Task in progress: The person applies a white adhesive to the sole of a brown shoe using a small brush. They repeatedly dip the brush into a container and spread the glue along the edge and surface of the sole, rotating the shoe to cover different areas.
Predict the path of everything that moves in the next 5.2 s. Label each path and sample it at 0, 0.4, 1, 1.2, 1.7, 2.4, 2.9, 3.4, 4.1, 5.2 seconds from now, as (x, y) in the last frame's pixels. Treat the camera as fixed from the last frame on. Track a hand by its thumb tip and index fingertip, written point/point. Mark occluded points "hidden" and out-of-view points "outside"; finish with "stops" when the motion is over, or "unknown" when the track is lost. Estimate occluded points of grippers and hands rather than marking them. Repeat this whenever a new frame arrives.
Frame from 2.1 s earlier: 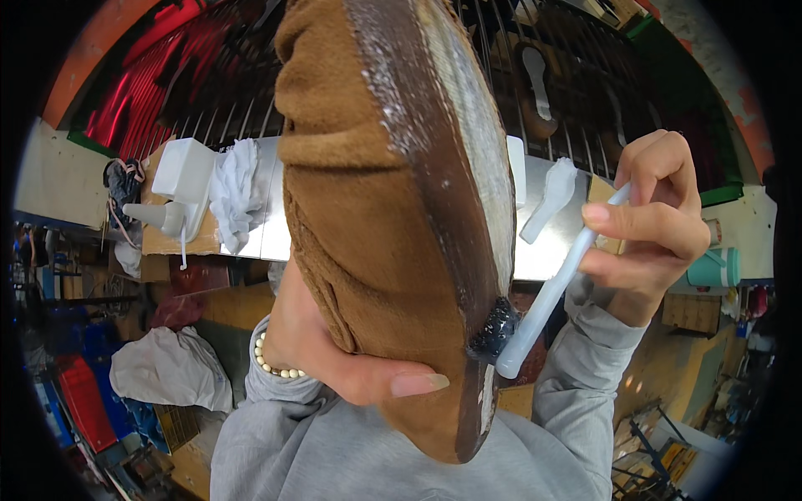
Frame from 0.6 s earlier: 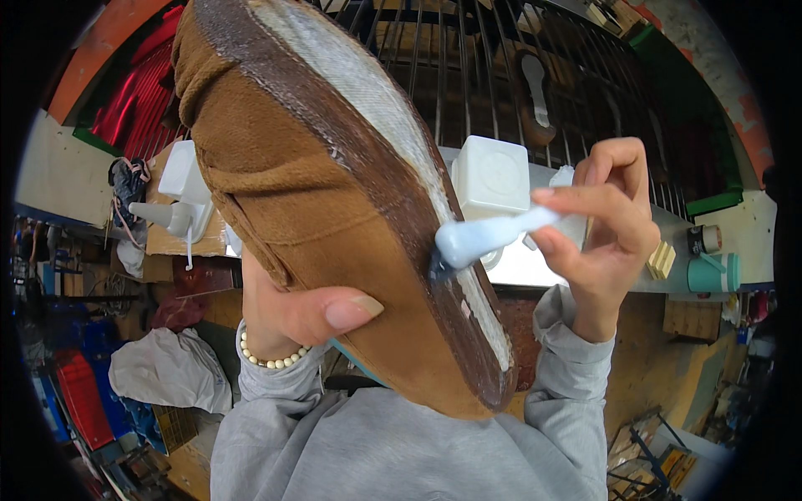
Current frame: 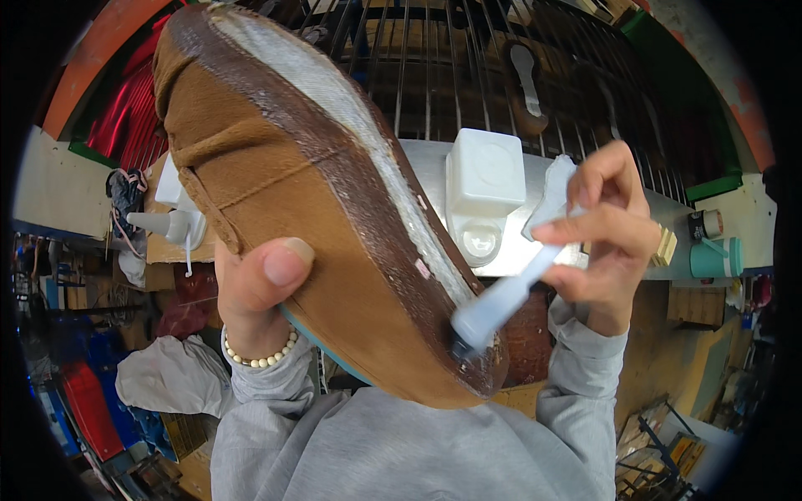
brown suede shoe on a teal last: (332, 213) (356, 238) (379, 300) (365, 317) (381, 326) (397, 319) (195, 126) (306, 188) (349, 191) (356, 195)
white glue brush with dark bristles: (520, 282) (538, 304) (470, 286) (452, 272) (438, 278) (486, 252) (510, 241) (544, 244) (486, 147) (528, 298)
left hand: (270, 256)/(274, 159) (269, 214)/(307, 160) (337, 216)/(400, 217) (350, 224)/(414, 221) (374, 334)/(429, 264) (372, 407)/(394, 246) (101, 339)/(159, 99) (271, 198)/(193, 131) (413, 334)/(331, 241) (413, 289)/(348, 228)
right hand: (521, 284)/(540, 227) (523, 303)/(540, 243) (467, 274)/(458, 215) (453, 268)/(441, 216) (452, 292)/(431, 225) (493, 249)/(490, 218) (520, 256)/(529, 245) (539, 251)/(547, 232) (479, 177)/(532, 107) (503, 300)/(535, 222)

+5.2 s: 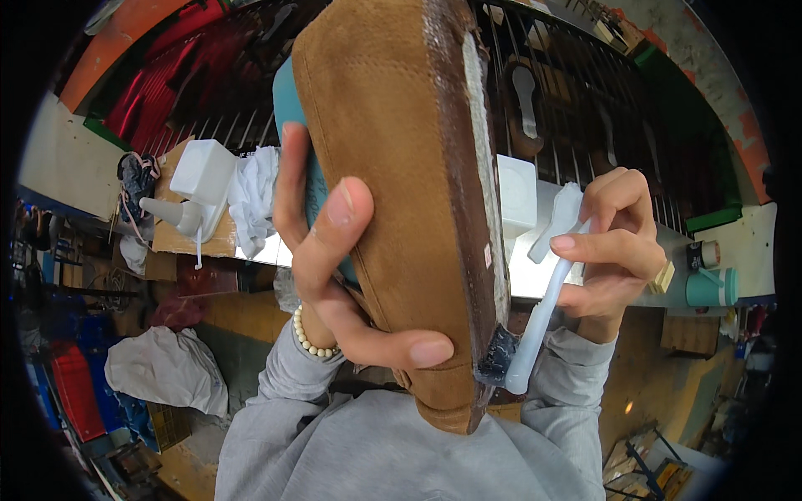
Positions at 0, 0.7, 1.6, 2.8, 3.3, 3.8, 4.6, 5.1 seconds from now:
brown suede shoe on a teal last: (401, 207) (396, 227) (404, 224) (413, 299) (422, 322) (419, 319) (395, 293) (271, 241)
white glue brush with dark bristles: (544, 311) (535, 319) (530, 261) (478, 302) (480, 303) (471, 283) (545, 272) (583, 181)
left hand: (440, 298)/(402, 236) (412, 215)/(345, 181) (430, 221)/(370, 175) (441, 316)/(415, 218) (443, 363)/(444, 261) (420, 362)/(422, 260) (343, 316)/(362, 220) (209, 219)/(304, 133)
right hand: (520, 312)/(555, 244) (514, 311)/(535, 255) (516, 267)/(541, 208) (467, 299)/(468, 235) (479, 301)/(475, 247) (482, 301)/(480, 239) (546, 273)/(548, 259) (559, 195)/(574, 201)

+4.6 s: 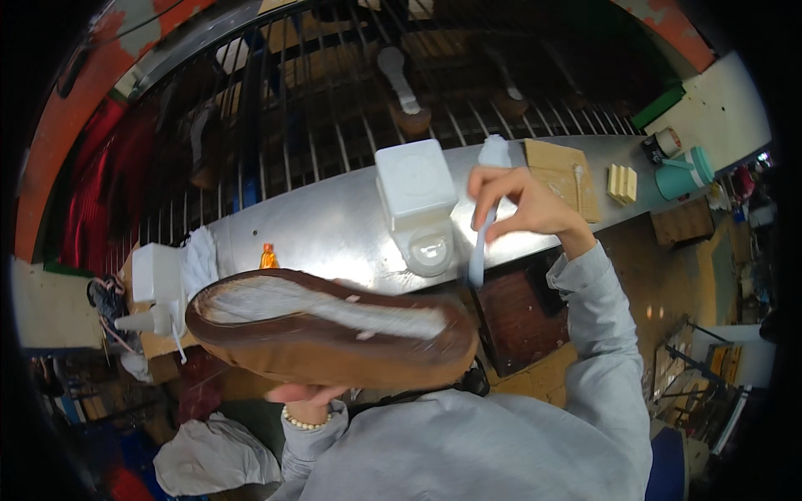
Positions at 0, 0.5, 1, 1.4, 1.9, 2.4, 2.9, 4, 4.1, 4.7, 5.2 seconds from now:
brown suede shoe on a teal last: (332, 328) (213, 323) (210, 319) (204, 326) (209, 311) (195, 320) (190, 248) (284, 282) (285, 282) (263, 294) (276, 287)
white glue brush with dark bristles: (480, 244) (506, 128) (499, 180) (540, 190) (553, 230) (734, 170) (448, 277) (367, 120) (372, 134) (457, 247) (473, 241)
white sole-shaped filler sheet: (494, 160) (489, 178) (491, 192) (494, 191) (520, 256) (635, 111) (366, 369) (288, 268) (286, 269) (264, 283) (277, 276)
small grey-white scrap: hidden hidden hidden (506, 213) (495, 225) (479, 224) stops
left hand: (287, 369)/(282, 271) (156, 331)/(201, 220) (173, 291)/(195, 236) (175, 295)/(190, 238) (190, 286)/(202, 233) (168, 302)/(200, 264) (148, 278)/(170, 209) (237, 265)/(290, 216) (234, 258)/(288, 209) (241, 286)/(283, 263) (215, 285)/(233, 251)
right hand: (481, 245)/(479, 230) (487, 152)/(505, 151) (503, 179)/(503, 162) (511, 241)/(513, 225) (544, 251)/(548, 245) (668, 110)/(668, 119) (420, 361)/(409, 342) (328, 276)/(368, 151) (335, 318)/(360, 190) (475, 250)/(471, 238) (486, 241)/(486, 233)

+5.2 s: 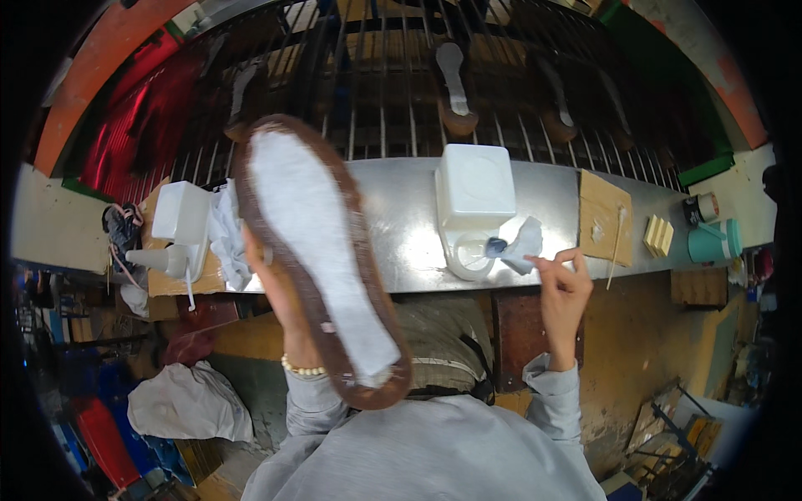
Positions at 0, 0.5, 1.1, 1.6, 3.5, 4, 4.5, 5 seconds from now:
brown suede shoe on a teal last: (320, 257) (374, 250) (385, 254) (345, 241) (333, 23) stops
white glue brush with dark bristles: (520, 257) (455, 293) (507, 155) (436, 326) (598, 240) (565, 231) (509, 257) (510, 268)
white sole-shaped filler sheet: (317, 244) (386, 249) (401, 254) (349, 229) hidden hidden hidden hidden
brown suede shoe on a teal last: (454, 85) (454, 85) (454, 85) (454, 85) (428, 91) (314, 175) (249, 262) (261, 279)
left hand: (248, 238)/(273, 208) (273, 263)/(320, 219) (267, 273)/(313, 214) (252, 223)/(302, 180) (447, 95)/(444, 96) (271, 169)/(360, 135) (217, 243)/(310, 199) (178, 277)/(240, 184)
right hand: (532, 260)/(534, 252) (480, 284)/(481, 239) (532, 184)/(558, 135) (454, 330)/(453, 293) (596, 246)/(595, 240) (567, 245)/(566, 238) (514, 271)/(522, 258) (528, 271)/(533, 267)

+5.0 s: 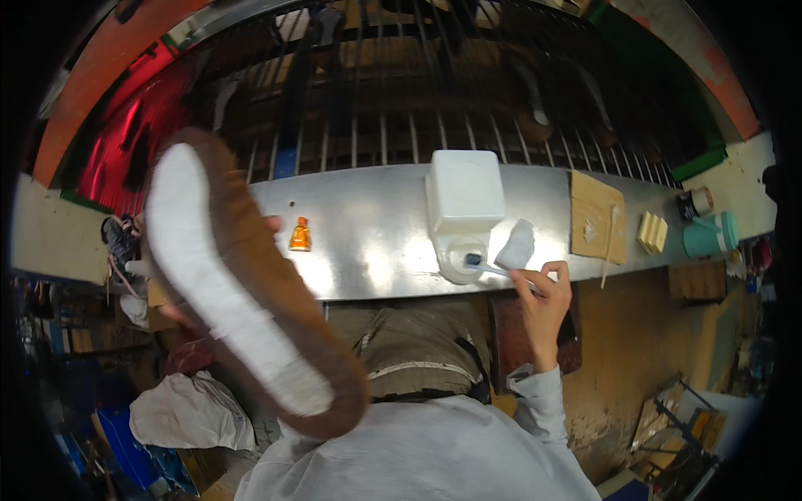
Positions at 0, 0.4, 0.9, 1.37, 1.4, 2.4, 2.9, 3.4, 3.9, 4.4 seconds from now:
white glue brush with dark bristles: (499, 271) (438, 188) (441, 206) (495, 257) (495, 259) (476, 298) (437, 235) (483, 138) (508, 242) (502, 305)
brown suede shoe on a teal last: (251, 286) (367, 260) (370, 263) (294, 277) (285, 274) (310, 243) (363, 236) (394, 249) stops
left hand: (173, 285)/(230, 197) (280, 292)/(315, 225) (278, 274)/(337, 226) (224, 276)/(297, 224) (220, 280)/(292, 225) (303, 343)/(307, 234) (392, 400)/(370, 247) (409, 415)/(392, 280) (409, 423)/(385, 263) (407, 426)/(371, 209)
right hand: (517, 272)/(522, 269) (471, 228)/(495, 176) (465, 225)/(478, 185) (509, 265)/(513, 251) (507, 268)/(511, 254) (478, 308)/(498, 258) (434, 267)/(468, 190) (501, 171)/(528, 134) (481, 255)/(519, 175) (491, 312)/(505, 231)

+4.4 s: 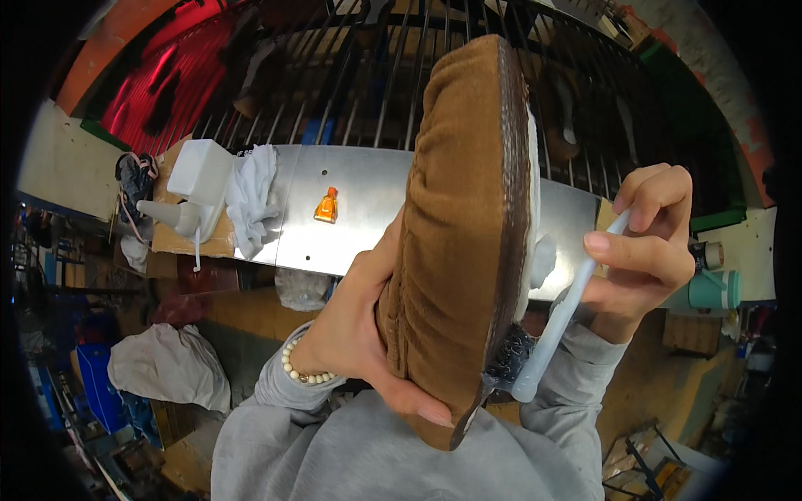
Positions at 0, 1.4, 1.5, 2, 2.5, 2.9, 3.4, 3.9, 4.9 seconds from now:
white glue brush with dark bristles: (564, 311) (548, 316) (544, 323) (524, 218) (519, 307) (506, 248) (534, 328) (477, 306) (450, 304)
brown suede shoe on a teal last: (461, 238) (433, 244) (424, 247) (408, 255) (362, 233) (375, 243) (377, 262) (391, 305) (392, 345)
left hand: (436, 420)/(445, 193) (396, 347)/(420, 203) (381, 333)/(408, 202) (275, 280)/(359, 212) (268, 231)/(316, 161) (334, 285)/(322, 174) (273, 200)/(355, 174) (345, 213)/(413, 217) (400, 275)/(451, 292)
right hand: (547, 316)/(585, 243) (545, 317)/(574, 252) (536, 327)/(565, 266) (515, 270)/(534, 223) (516, 315)/(539, 261) (512, 262)/(539, 203) (518, 331)/(536, 273) (470, 310)/(470, 252) (462, 318)/(445, 251)

